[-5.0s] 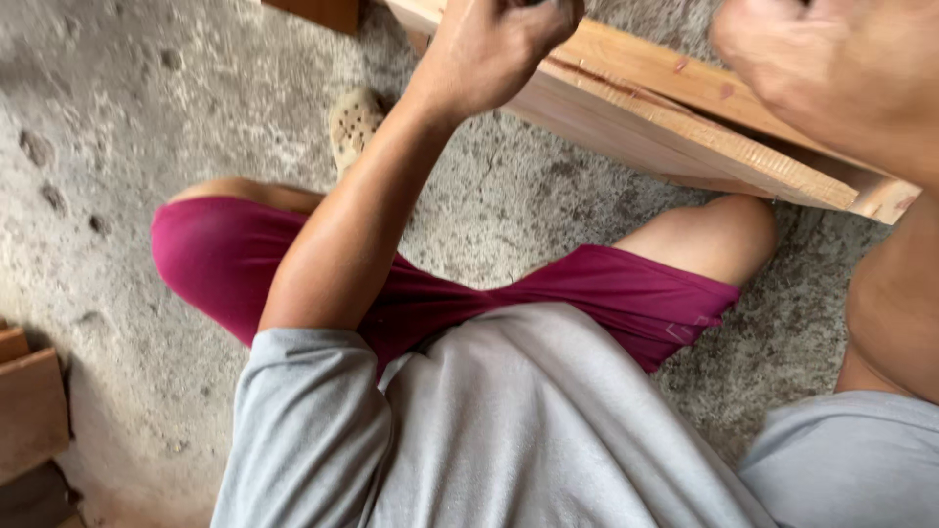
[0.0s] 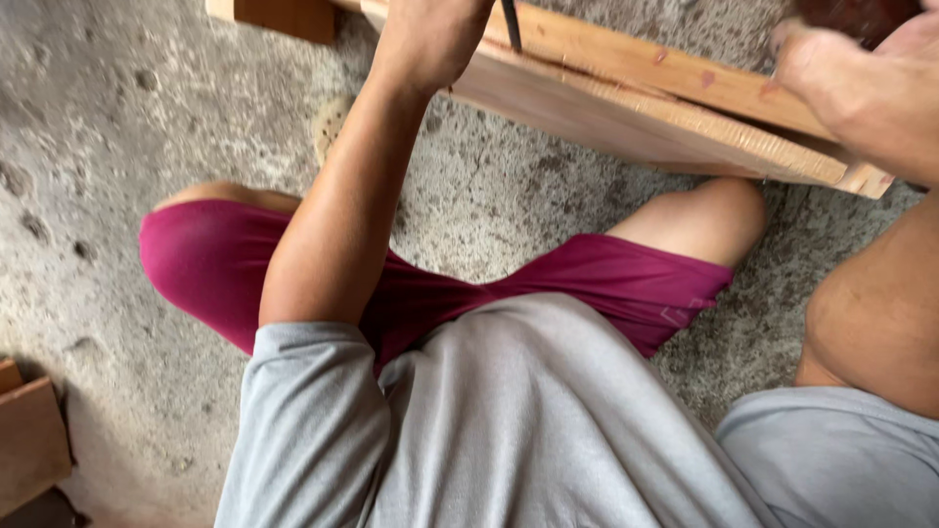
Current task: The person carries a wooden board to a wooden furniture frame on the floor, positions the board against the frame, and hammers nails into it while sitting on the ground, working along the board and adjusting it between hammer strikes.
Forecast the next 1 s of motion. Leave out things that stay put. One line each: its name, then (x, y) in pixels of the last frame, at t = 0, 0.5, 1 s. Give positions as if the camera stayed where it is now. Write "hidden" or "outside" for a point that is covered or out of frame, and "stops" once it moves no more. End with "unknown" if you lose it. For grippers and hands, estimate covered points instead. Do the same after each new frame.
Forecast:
metal chisel: hidden (512, 27) (572, 1)

